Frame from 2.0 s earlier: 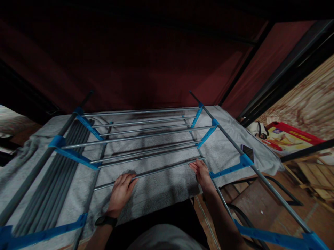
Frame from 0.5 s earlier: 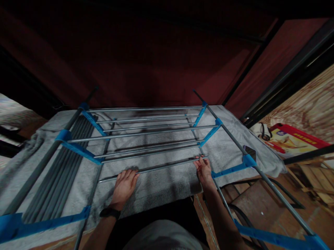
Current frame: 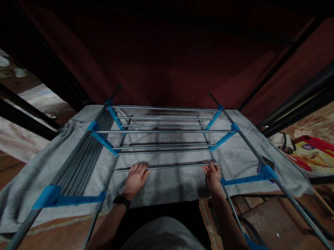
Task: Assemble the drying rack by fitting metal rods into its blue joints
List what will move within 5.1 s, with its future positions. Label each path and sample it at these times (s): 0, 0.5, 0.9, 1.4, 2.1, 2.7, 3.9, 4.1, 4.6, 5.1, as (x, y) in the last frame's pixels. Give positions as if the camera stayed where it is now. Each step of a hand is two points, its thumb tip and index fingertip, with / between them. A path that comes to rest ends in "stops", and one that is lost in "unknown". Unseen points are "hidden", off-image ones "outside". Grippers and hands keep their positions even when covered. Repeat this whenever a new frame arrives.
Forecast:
silver metal rod: (169, 166) (171, 167) (171, 167) (171, 167) (171, 167) (171, 167) (168, 167) (168, 165) (167, 163) (163, 163)
left hand: (149, 171)/(149, 169) (149, 172)/(148, 170) (149, 172)/(148, 170) (149, 172)/(149, 169) (149, 172)/(149, 169) (149, 172)/(150, 170) (147, 171)/(150, 168) (146, 168)/(149, 165) (146, 165)/(150, 162) (144, 165)/(147, 161)

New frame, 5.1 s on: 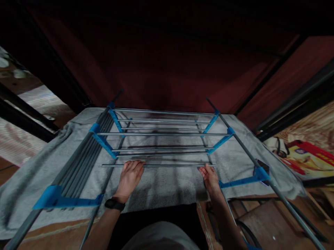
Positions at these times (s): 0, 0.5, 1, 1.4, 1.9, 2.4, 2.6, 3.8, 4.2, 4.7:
silver metal rod: (162, 166) (163, 164) (166, 166) (166, 166) (167, 167) (168, 170) (169, 170) (167, 171) stops
left hand: (143, 167)/(146, 164) (143, 168)/(145, 164) (143, 170)/(146, 167) (143, 171)/(146, 168) (145, 171)/(148, 168) (146, 176)/(151, 171) (145, 177)/(152, 172) (144, 177)/(151, 171) (150, 174)/(152, 169) (151, 175)/(151, 171)
right hand: (206, 165)/(208, 169) (207, 161)/(209, 163) (208, 162)/(210, 162) (209, 163)/(213, 161) (210, 165)/(217, 162) (209, 169)/(215, 166) (209, 169)/(215, 166) (210, 169)/(215, 167) (209, 168)/(214, 166) (215, 164)/(215, 163)

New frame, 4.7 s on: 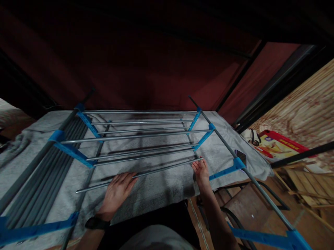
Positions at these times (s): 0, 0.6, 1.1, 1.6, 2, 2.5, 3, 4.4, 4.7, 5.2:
silver metal rod: (152, 172) (151, 164) (150, 162) (150, 159) (149, 158) (148, 155) (147, 153) (145, 149) stops
left hand: (136, 180)/(136, 176) (136, 175)/(136, 170) (137, 171)/(136, 167) (138, 169)/(136, 164) (138, 166)/(136, 162) (137, 163)/(136, 158) (136, 158)/(135, 154) (137, 151)/(137, 149) stops
right hand: (201, 160)/(201, 159) (202, 148)/(204, 147) (200, 144)/(201, 143) (199, 142)/(199, 142) (199, 143)/(199, 142) (199, 142)/(199, 142) (199, 143)/(199, 142) (202, 145)/(207, 136) (202, 145)/(207, 137) (187, 154)/(188, 146)

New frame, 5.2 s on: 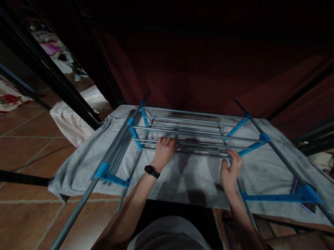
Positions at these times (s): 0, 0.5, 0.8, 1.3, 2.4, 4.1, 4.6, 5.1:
silver metal rod: (183, 144) (185, 144) (185, 144) (185, 144) (184, 144) (187, 142) (186, 139) (189, 139)
left hand: (177, 145)/(176, 142) (176, 145)/(177, 143) (157, 146)/(157, 143) (131, 142)/(134, 141) (123, 129)/(136, 134) (125, 127)/(135, 133) (127, 128)/(131, 133) (126, 127)/(133, 131)
right hand: (225, 160)/(228, 151) (197, 148)/(192, 142) (197, 148)/(191, 143) (197, 148)/(192, 143) (197, 147)/(193, 143) (139, 140)/(138, 139) (139, 139)/(138, 138) (141, 139)/(138, 137)

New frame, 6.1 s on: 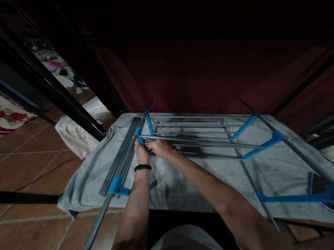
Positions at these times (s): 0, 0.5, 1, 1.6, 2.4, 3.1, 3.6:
right hand: (146, 146)/(150, 145) (147, 147)/(149, 145) (157, 146)/(155, 145) (170, 152)/(164, 145) (264, 159)/(274, 149) (257, 150)/(260, 141) (258, 150)/(263, 139)

